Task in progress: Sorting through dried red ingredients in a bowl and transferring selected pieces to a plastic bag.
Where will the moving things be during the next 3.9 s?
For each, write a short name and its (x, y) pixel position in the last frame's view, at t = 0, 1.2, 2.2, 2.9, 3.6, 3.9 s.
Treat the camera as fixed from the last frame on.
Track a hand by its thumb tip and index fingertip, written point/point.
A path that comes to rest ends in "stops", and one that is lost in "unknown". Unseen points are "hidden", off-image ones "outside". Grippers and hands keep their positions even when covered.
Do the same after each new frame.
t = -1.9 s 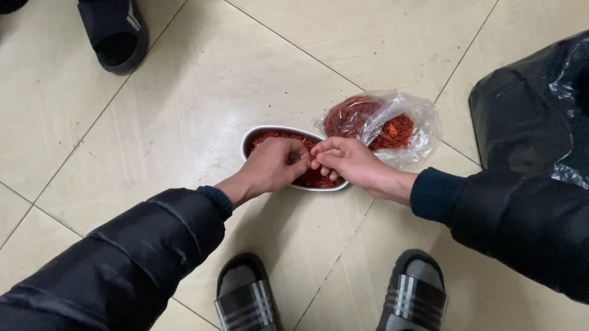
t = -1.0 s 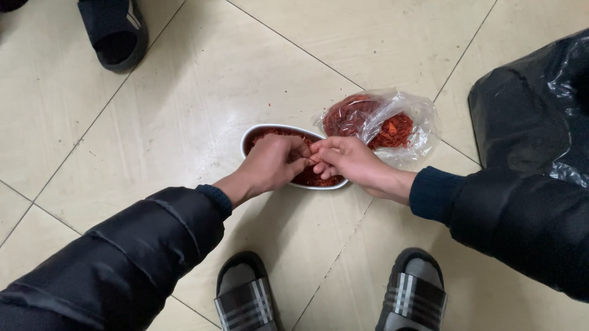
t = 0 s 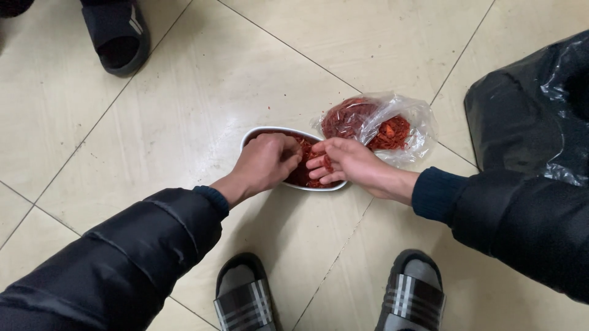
pinch of dried red chili pieces: (325, 163) (324, 157) (316, 154) stops
left hand: (298, 160)/(297, 159) (295, 161)/(282, 171) (305, 156)/(304, 159) (302, 161)/(302, 162) (307, 165)/(304, 167) (304, 160)/(299, 164)
right hand: (331, 146)/(317, 148) (333, 153)/(318, 148) (327, 156)/(316, 147) (324, 157)/(319, 143) (323, 150)/(321, 147) (324, 165)/(317, 149)

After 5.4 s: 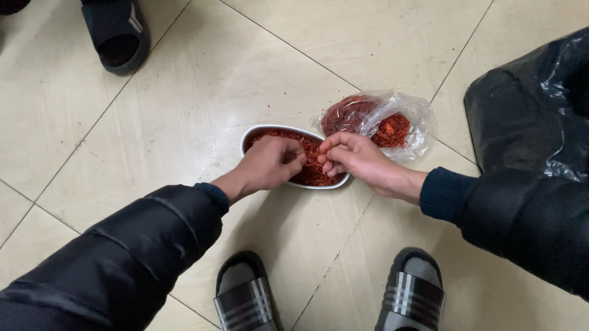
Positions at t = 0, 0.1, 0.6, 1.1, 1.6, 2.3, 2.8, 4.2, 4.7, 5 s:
pinch of dried red chili pieces: (321, 157) (322, 156) (335, 157) (340, 156) (315, 161) (318, 164) (326, 164) (315, 163) stops
left hand: (298, 165)/(302, 163) (301, 160)/(302, 161) (297, 163)/(301, 163) (286, 157)/(287, 164) (305, 172)/(301, 176) (287, 164)/(284, 169) (281, 161)/(277, 163) (291, 168)/(292, 167) (308, 167)/(319, 156) (309, 167)/(309, 163)
right hand: (330, 153)/(322, 149) (332, 153)/(323, 149) (344, 148)/(332, 151) (347, 145)/(335, 149) (317, 161)/(317, 163) (322, 165)/(319, 167) (334, 151)/(318, 153) (323, 167)/(317, 153) (320, 173)/(321, 141) (320, 166)/(316, 149)

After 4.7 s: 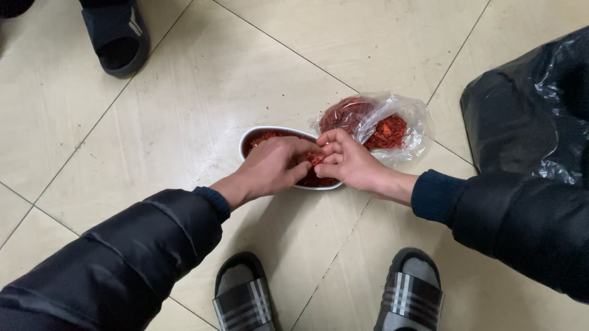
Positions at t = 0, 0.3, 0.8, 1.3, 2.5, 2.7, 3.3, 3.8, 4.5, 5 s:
pinch of dried red chili pieces: (316, 158) (313, 159) (317, 157) (326, 147) (312, 161) (311, 156) (315, 156) (316, 158) stops
left hand: (306, 167)/(317, 156) (307, 168)/(308, 163) (310, 164)/(303, 169) (295, 168)/(294, 169) (304, 164)/(304, 163) (303, 163)/(305, 164) (308, 170)/(300, 172) (309, 171)/(300, 174) (285, 161)/(276, 169) (291, 158)/(291, 156)
right hand: (318, 173)/(319, 141) (318, 166)/(314, 149) (322, 156)/(319, 153) (335, 144)/(327, 139) (317, 164)/(314, 158) (313, 170)/(313, 152) (321, 155)/(322, 146) (318, 163)/(318, 141) (326, 164)/(318, 157) (324, 159)/(319, 147)

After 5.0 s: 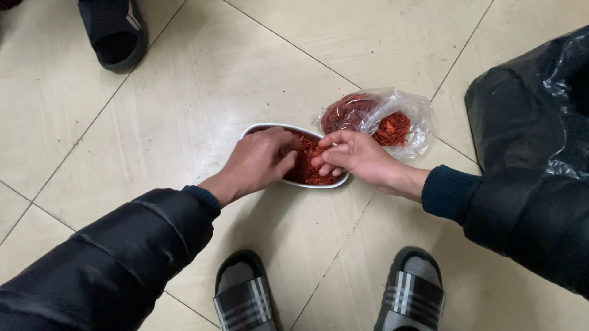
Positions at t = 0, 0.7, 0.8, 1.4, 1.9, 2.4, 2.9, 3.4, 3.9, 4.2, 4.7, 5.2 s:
orange-red dried chili chunk: (389, 128) (389, 128) (389, 128) (389, 128) (389, 128) (389, 128) (389, 128) (389, 128) (389, 128) (389, 128) (404, 109) (418, 89)
pinch of dried red chili pieces: (319, 159) (316, 154) (316, 154) (314, 154) (324, 148) hidden hidden hidden hidden hidden hidden hidden
left hand: (292, 156)/(293, 153) (310, 158)/(310, 162) (309, 157)/(310, 161) (309, 158)/(305, 162) (290, 154)/(291, 161) (282, 167)/(280, 165) (261, 154)/(264, 155) (248, 159)/(240, 167) (223, 184)/(226, 177) (216, 199)/(222, 193) (251, 216)/(253, 206) (271, 185)/(270, 185)
right hand: (327, 157)/(321, 144) (323, 156)/(317, 147) (322, 156)/(317, 145) (319, 156)/(316, 155) (331, 148)/(325, 148) (323, 161)/(320, 169) (328, 177)/(327, 177) (394, 159)/(379, 156) (420, 134)/(416, 122) (374, 149)/(372, 133) (369, 143)/(369, 143) (392, 127)/(386, 113)

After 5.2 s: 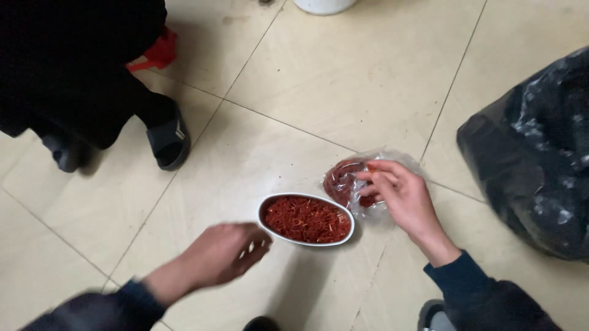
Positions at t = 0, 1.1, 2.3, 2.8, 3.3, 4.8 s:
orange-red dried chili chunk: (370, 169) (303, 190) hidden hidden (299, 206) (306, 204)
left hand: (263, 248)/(263, 248) (287, 208)/(295, 197) (298, 211)/(296, 207) (305, 216)/(296, 211) (293, 199)/(300, 199) (300, 212)/(293, 211)
right hand: (375, 179)/(368, 164) (309, 207)/(307, 195) (308, 208)/(304, 199) (308, 210)/(302, 197) (305, 208)/(301, 195) (305, 209)/(307, 199)

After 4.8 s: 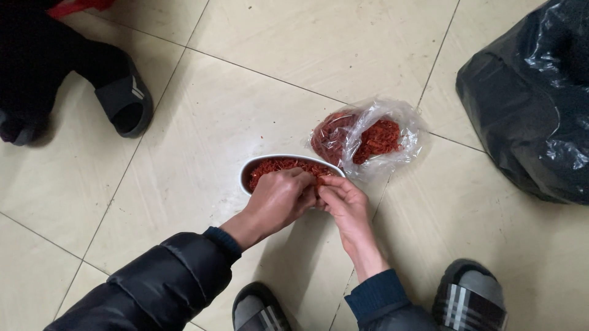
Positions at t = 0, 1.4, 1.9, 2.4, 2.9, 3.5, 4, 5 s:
left hand: (314, 192)/(306, 191) (291, 175)/(286, 178) (307, 183)/(307, 188) (309, 188)/(311, 192) (317, 197)/(310, 197) (310, 189)/(308, 186) (313, 195)/(308, 191) (303, 179)/(301, 183)
right hand: (319, 189)/(320, 178) (321, 191)/(315, 190) (317, 192)/(314, 188) (324, 186)/(319, 182) (323, 183)/(313, 192) (320, 189)/(314, 193) (323, 192)/(318, 195) (330, 183)/(328, 190)

